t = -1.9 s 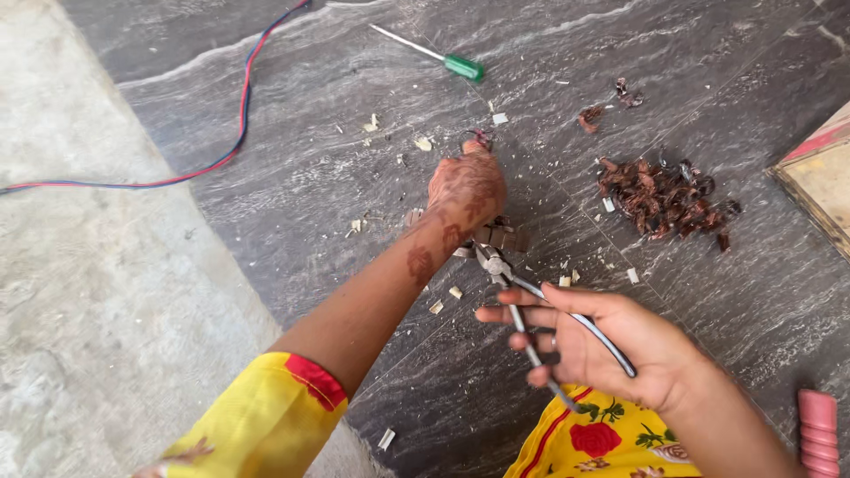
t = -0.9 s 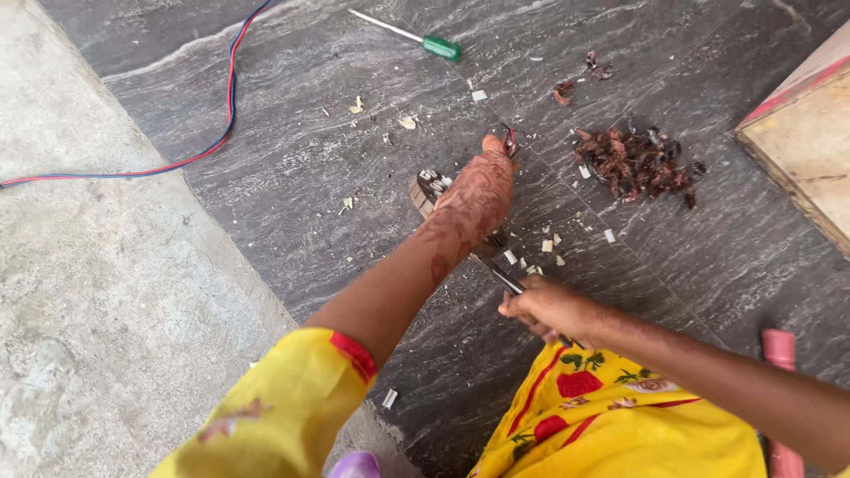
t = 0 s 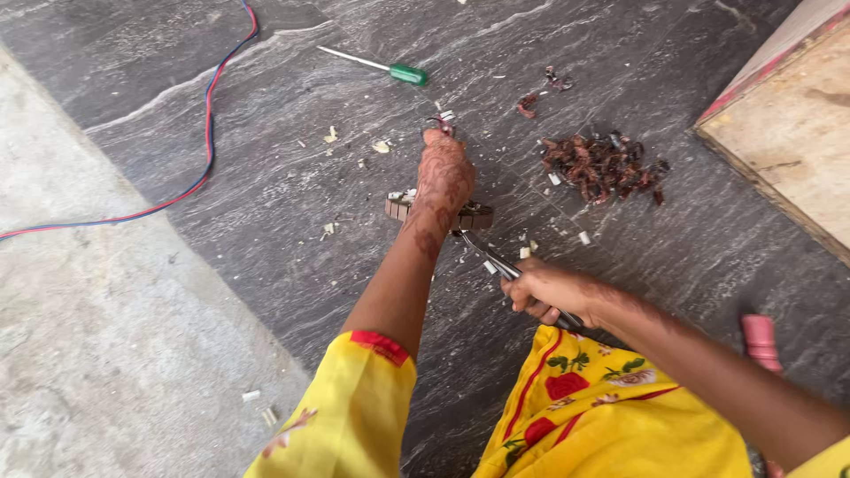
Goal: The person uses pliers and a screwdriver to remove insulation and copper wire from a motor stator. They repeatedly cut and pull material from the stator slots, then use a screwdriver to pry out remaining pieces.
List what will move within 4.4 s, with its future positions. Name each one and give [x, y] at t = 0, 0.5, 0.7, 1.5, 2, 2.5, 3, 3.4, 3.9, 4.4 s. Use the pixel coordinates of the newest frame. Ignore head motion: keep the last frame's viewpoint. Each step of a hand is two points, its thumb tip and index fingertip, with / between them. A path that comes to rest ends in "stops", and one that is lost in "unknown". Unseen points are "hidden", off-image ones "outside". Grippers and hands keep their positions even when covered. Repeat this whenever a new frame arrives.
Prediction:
round metal motor stator: [440, 210] [341, 198] [340, 199] [328, 204] [423, 241] [430, 245] [431, 243] [420, 244] [435, 256] [450, 262]
metal cutting pliers: [505, 270] [618, 211] [548, 215] [587, 192] [543, 228] [504, 283] [481, 285] [500, 271] [523, 199] [523, 199]
green-handled screwdriver: [390, 69] [390, 69] [390, 69] [390, 69] [390, 69] [390, 69] [390, 69] [390, 69] [390, 69] [408, 105]
clump of copper wire: hidden [640, 145] [564, 148] hidden hidden hidden hidden hidden hidden hidden
left hand: [453, 153]/[442, 147] [346, 146]/[328, 138] [345, 138]/[331, 134] [340, 144]/[327, 139] [430, 207]/[406, 193] [453, 234]/[422, 198] [461, 231]/[432, 200] [448, 237]/[433, 203] [441, 246]/[438, 202] [453, 254]/[448, 209]
right hand: [512, 293]/[516, 294] [591, 246]/[597, 237] [523, 223]/[529, 222] [576, 187]/[550, 180] [540, 255]/[529, 229] [527, 290]/[524, 270] [523, 294]/[516, 272] [501, 311]/[501, 265] [517, 185]/[537, 151] [425, 127]/[427, 96]

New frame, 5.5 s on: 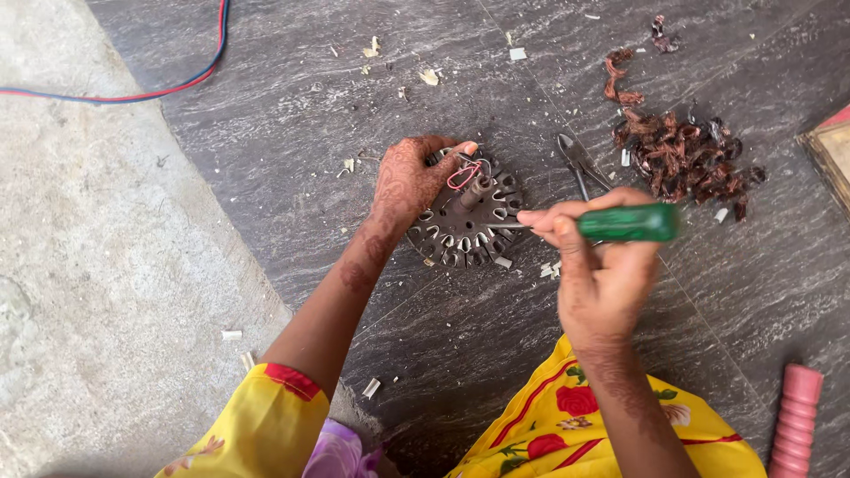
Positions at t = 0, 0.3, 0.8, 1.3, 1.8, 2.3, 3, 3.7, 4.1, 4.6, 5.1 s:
round metal motor stator: [465, 212] [470, 211] [475, 206] [478, 208] [481, 206] [484, 206] stops
green-handled screwdriver: [584, 224] [571, 252] [561, 284] [566, 279] [578, 256] [548, 280] [576, 266] [569, 274] [552, 261] [598, 254] [526, 256]
left hand: [474, 150]/[458, 148] [475, 142]/[458, 148] [477, 138]/[464, 143] [481, 139]/[468, 140] [484, 137]/[471, 140] [484, 137]/[471, 139] [488, 137]/[474, 139] [489, 135]/[474, 136] [488, 138]/[476, 137] [491, 134]/[476, 135] [495, 137]/[479, 137]
right hand: [568, 210]/[593, 197] [563, 236]/[587, 228] [560, 257]/[588, 249] [562, 253]/[590, 248] [579, 231]/[612, 228] [544, 260]/[569, 253] [583, 239]/[618, 241] [565, 253]/[595, 248] [560, 241]/[592, 232] [599, 227]/[636, 224] [549, 227]/[583, 219]

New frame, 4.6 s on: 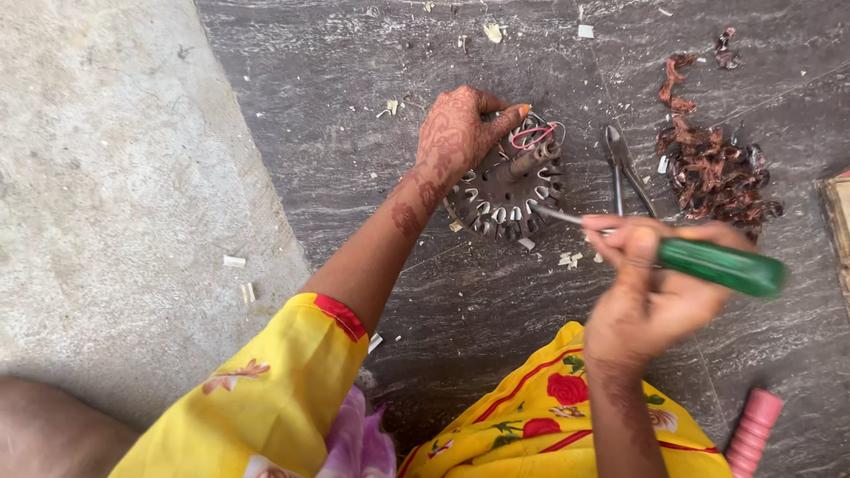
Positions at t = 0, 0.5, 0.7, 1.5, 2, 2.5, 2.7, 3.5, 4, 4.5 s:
round metal motor stator: [506, 182] [508, 183] [508, 183] [501, 185] [498, 183] [498, 186] [495, 186] [487, 187] stops
green-handled screwdriver: [661, 248] [593, 237] [624, 250] [631, 239] [626, 262] [598, 266] [589, 241] [626, 248] [622, 238] [650, 251]
left hand: [527, 113]/[509, 111] [531, 116]/[512, 113] [529, 114]/[509, 113] [528, 119]/[507, 116] [523, 118]/[505, 119] [524, 121]/[505, 120] [522, 118]/[505, 119] [516, 125]/[499, 123] stops
right hand: [632, 226]/[666, 230] [584, 216]/[619, 215] [611, 229]/[647, 233] [613, 223]/[642, 225] [607, 244]/[641, 243] [583, 246]/[606, 245] [570, 228]/[589, 224] [610, 229]/[633, 228] [610, 221]/[636, 219] [638, 231]/[662, 232]

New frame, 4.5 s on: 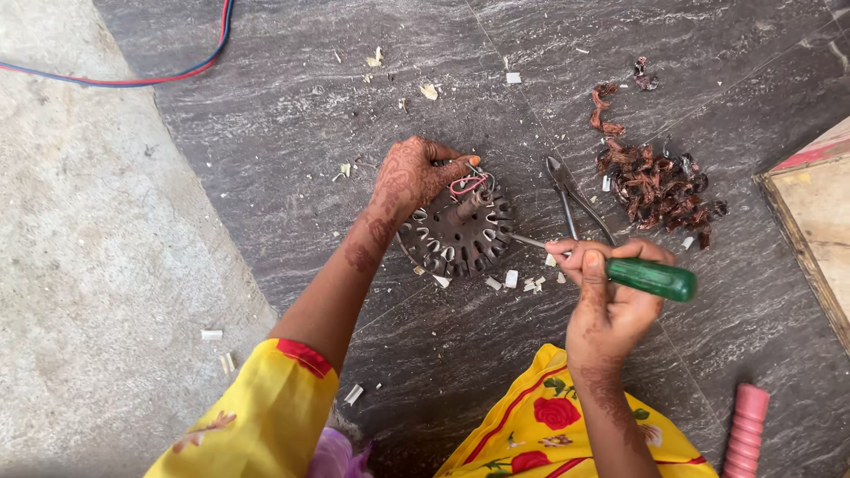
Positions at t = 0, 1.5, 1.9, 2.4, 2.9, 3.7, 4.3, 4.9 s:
green-handled screwdriver: [607, 266] [590, 258] [594, 263] [575, 265] [586, 274] [609, 248] [618, 256] [613, 256]
left hand: [476, 164]/[460, 163] [479, 162]/[468, 159] stops
right hand: [592, 249]/[615, 246] [569, 245]/[595, 244] [573, 247]/[597, 248] [558, 248]/[581, 249] [568, 254]/[592, 251] [582, 229]/[606, 226] [577, 231]/[596, 233] [596, 241]/[620, 232]

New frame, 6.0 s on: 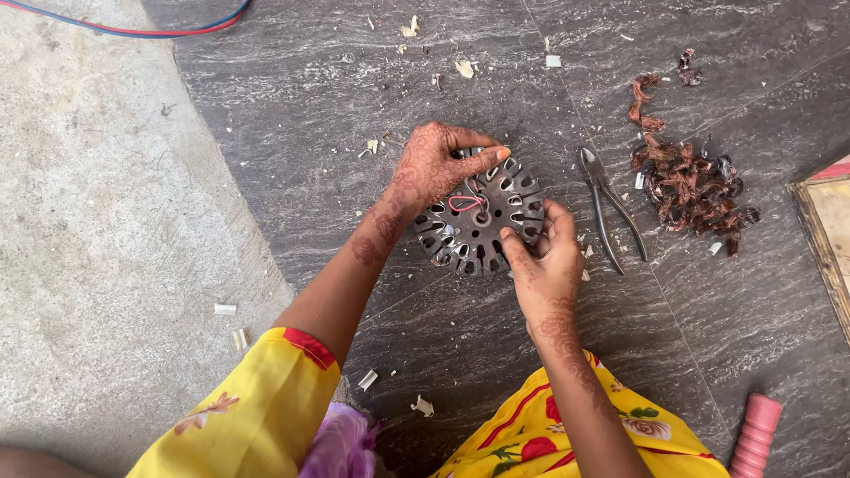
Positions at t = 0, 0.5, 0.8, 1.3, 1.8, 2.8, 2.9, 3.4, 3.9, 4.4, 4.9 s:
round metal motor stator: [479, 216] [484, 215] [479, 212] [473, 213] [472, 215] [477, 218] [478, 217] [477, 221] [457, 225] [451, 233] [453, 233]
left hand: [504, 158]/[494, 148] [506, 160]/[500, 149] [502, 159]/[495, 146] [498, 159]/[494, 146] [500, 162]/[493, 150] [504, 164]/[498, 152] [506, 165]/[501, 152] [500, 164]/[498, 154] [476, 159]/[486, 158] [469, 166]/[484, 169] [475, 172]/[485, 169]
right hand: [507, 231]/[537, 201] [512, 233]/[534, 199] [507, 231]/[529, 199] [504, 228]/[517, 201] [520, 223]/[512, 218] [503, 233]/[514, 214] [504, 235]/[516, 214] [543, 225]/[528, 222] [499, 252]/[491, 235] [493, 257]/[481, 235] [566, 232]/[569, 211]

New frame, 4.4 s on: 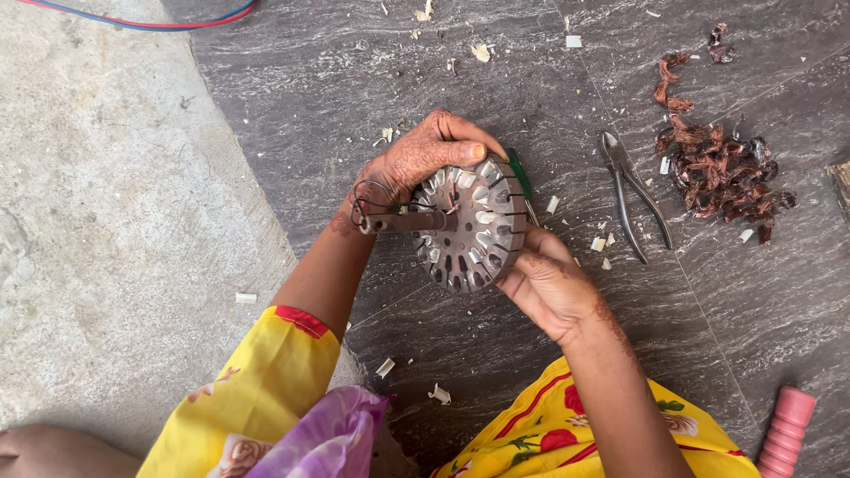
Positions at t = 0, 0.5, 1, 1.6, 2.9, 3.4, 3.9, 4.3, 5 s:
round metal motor stator: [467, 222] [469, 222] [485, 219] [485, 221] [484, 208] [468, 215] [481, 207] [480, 215] [481, 218]
left hand: [485, 154]/[501, 156] [491, 159]/[502, 156] [517, 167]/[517, 157] [519, 170]/[519, 161] [504, 154]/[506, 147] [487, 151]/[497, 147] [497, 148]/[502, 140] [501, 156]/[507, 152] [506, 162]/[511, 157]
right hand: [510, 246]/[498, 224] [586, 219]/[589, 198] [578, 200]/[585, 178] [517, 209]/[523, 187] [544, 196]/[526, 185] [532, 197]/[532, 185] [550, 196]/[551, 176] [511, 188]/[519, 172] [506, 192]/[517, 175]

